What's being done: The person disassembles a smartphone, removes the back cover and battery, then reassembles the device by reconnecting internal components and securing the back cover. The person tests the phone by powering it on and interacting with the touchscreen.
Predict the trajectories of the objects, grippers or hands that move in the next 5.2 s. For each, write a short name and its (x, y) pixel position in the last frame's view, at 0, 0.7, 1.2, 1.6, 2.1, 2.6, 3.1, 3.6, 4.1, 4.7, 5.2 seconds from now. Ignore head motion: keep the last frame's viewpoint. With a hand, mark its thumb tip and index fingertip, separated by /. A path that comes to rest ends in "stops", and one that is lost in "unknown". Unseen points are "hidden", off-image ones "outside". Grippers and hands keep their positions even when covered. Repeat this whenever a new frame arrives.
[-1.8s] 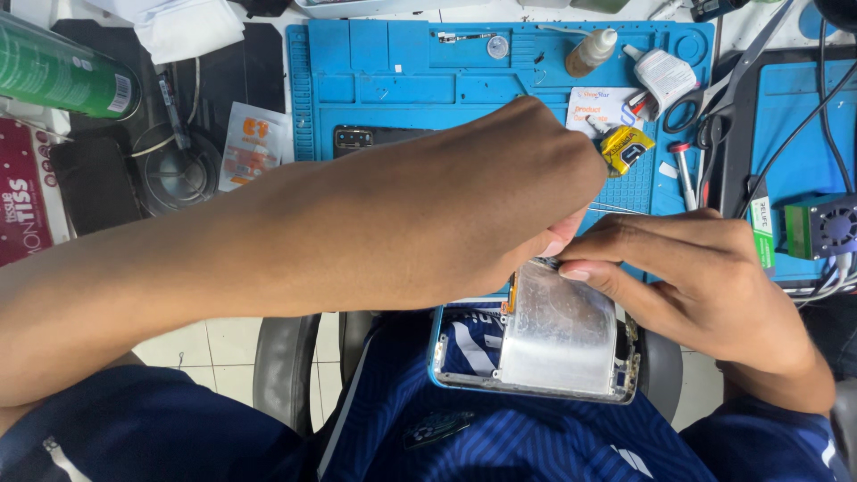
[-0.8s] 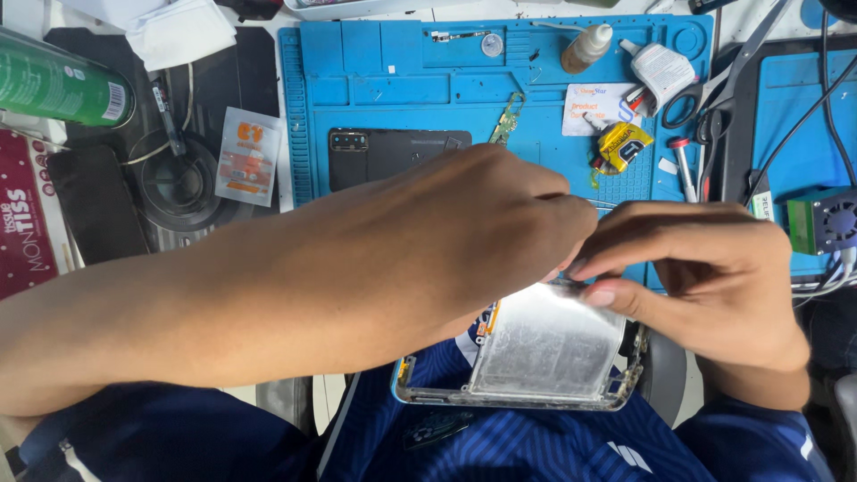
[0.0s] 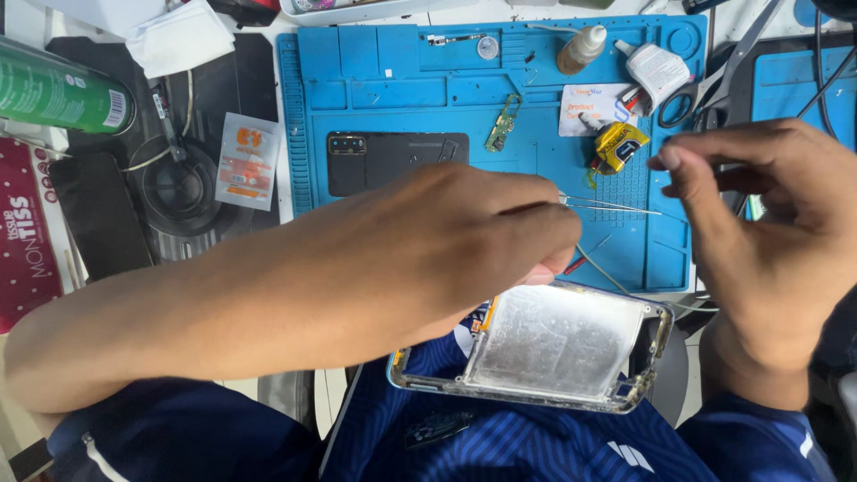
blue phone midframe with silver plate: (533, 340) (556, 350) (555, 330) (554, 340) (545, 335) (547, 339) (544, 343) (548, 342) (552, 347) (549, 353) (560, 357)
left hand: (486, 299)/(521, 268) (552, 261)/(538, 242) (547, 264)/(535, 248) (539, 283)/(515, 278) (539, 268)/(520, 280) (510, 256)/(471, 253) (496, 249)/(465, 256) (492, 261)/(459, 260) (526, 268)/(521, 270) (525, 279)/(528, 271) (529, 283)/(525, 279)
right hand: (670, 151)/(691, 157) (640, 250)/(615, 206) (594, 280)/(580, 254) (578, 279)/(575, 250) (578, 286)/(593, 250) (568, 284)/(572, 254) (564, 290)/(561, 250) (567, 291)/(553, 256) (572, 303)/(569, 261) (574, 315)/(569, 266) (580, 296)/(566, 270)

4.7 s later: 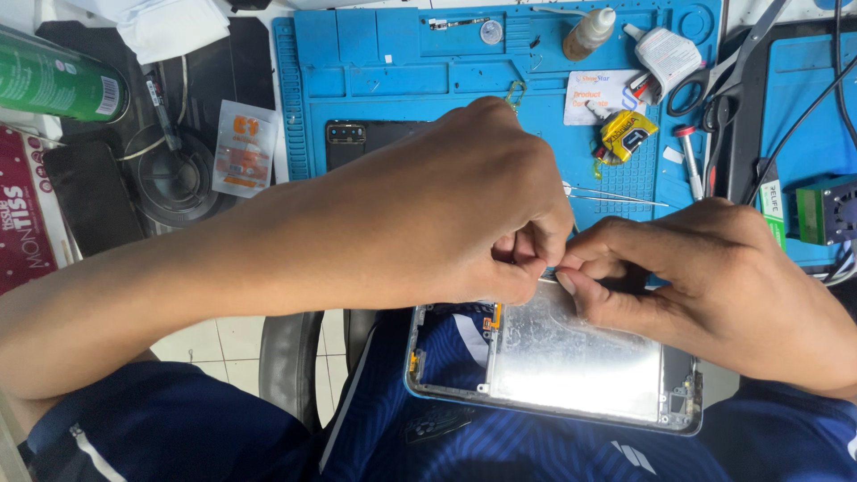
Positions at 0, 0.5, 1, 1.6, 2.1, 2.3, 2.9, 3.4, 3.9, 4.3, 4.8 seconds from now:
blue phone midframe with silver plate: (554, 351) (566, 355) (567, 340) (602, 351) (616, 369) (610, 372) (594, 350) (565, 332) (556, 337) (554, 332) (556, 330)
left hand: (531, 275)/(534, 267) (534, 280)/(531, 276) (539, 265)/(558, 213) (558, 293)/(578, 215) (561, 304)/(587, 206) (559, 307)/(596, 210) (552, 293)/(581, 198) (550, 284)/(558, 247) (549, 283)/(523, 263) (558, 288)/(510, 260) (542, 264)/(532, 245)
right hand: (580, 312)/(576, 262) (587, 292)/(572, 266) (577, 274)/(578, 260) (588, 298)/(585, 273) (593, 308)/(568, 296) (598, 311)/(561, 294) (604, 281)/(572, 269) (601, 286)/(594, 253) (600, 288)/(590, 260) (598, 284)/(580, 259) (611, 294)/(587, 230)

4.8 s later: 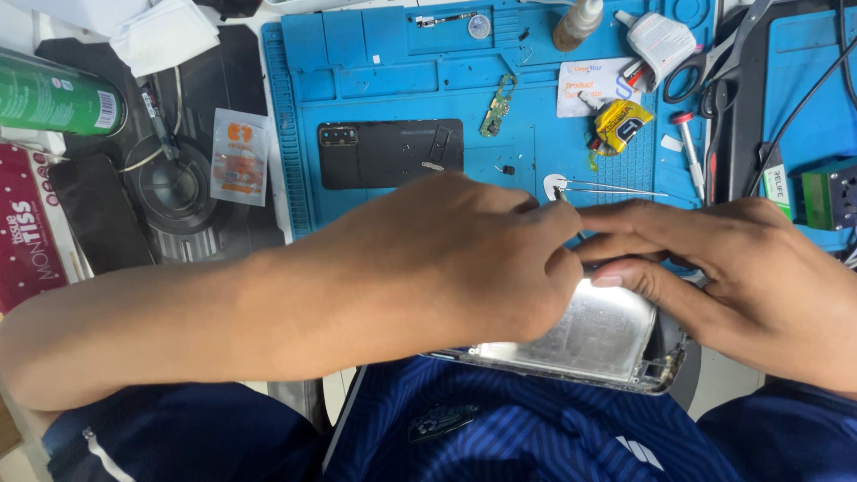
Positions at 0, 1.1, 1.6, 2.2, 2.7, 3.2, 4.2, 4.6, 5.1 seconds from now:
blue phone midframe with silver plate: (552, 325) (559, 328) (572, 345) (558, 337) (561, 330) (572, 337) (543, 317) (539, 306) (535, 296)
left hand: (530, 260)/(517, 242) (509, 259)/(489, 265) (537, 283)/(478, 272) (522, 268)/(483, 260) (495, 269)/(466, 259) (509, 263)/(509, 255) (498, 267)/(486, 262) (504, 246)/(491, 248) (494, 256)/(490, 242)
right hand: (612, 286)/(586, 223) (595, 272)/(570, 181) (590, 272)/(550, 166) (577, 262)/(539, 154) (570, 282)/(542, 145) (561, 289)/(515, 181) (580, 267)/(536, 163) (585, 256)/(550, 152) (578, 249)/(552, 145)

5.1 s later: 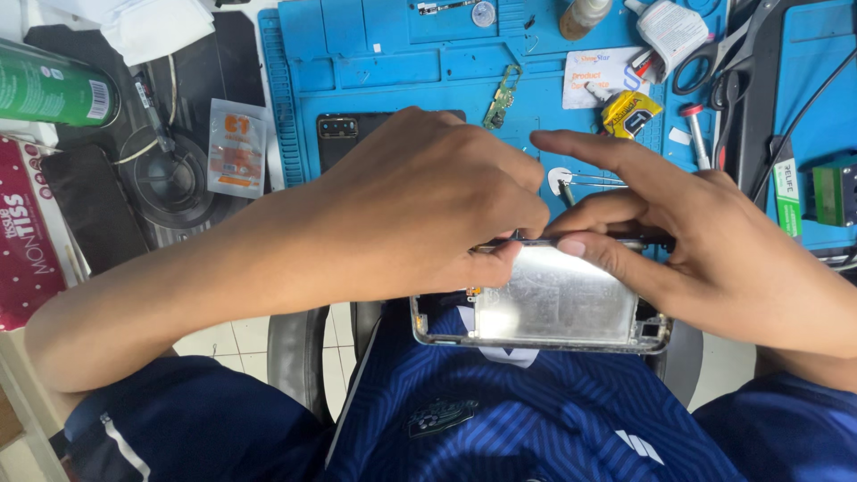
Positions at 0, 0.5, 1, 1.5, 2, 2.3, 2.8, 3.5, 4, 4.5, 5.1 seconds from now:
blue phone midframe with silver plate: (540, 293) (548, 289) (552, 338) (569, 340) (477, 216) (409, 180) (434, 195) (444, 225) (472, 258) (480, 260) (485, 255)
metal tweezers: (605, 181) (605, 181) (605, 181) (605, 181) (605, 181) (605, 181) (596, 174) (518, 247) (500, 248) stops
left hand: (497, 252)/(493, 238) (517, 274)/(536, 238) (553, 298)/(556, 273) (550, 285)/(602, 248) (282, 153)/(412, 39) (440, 220)/(448, 175) (489, 240)/(503, 188) (503, 237)/(517, 214) (518, 243)/(509, 217) (522, 248)/(514, 218) (523, 247)/(515, 214)
right hand: (583, 245)/(557, 137) (586, 284)/(593, 238) (604, 299)/(599, 266) (612, 287)/(602, 261) (561, 205)/(554, 186) (482, 217)/(478, 188) (617, 178)/(620, 167) (558, 246)/(576, 227) (542, 256)/(558, 240) (532, 260)/(555, 243) (530, 259)/(555, 241)

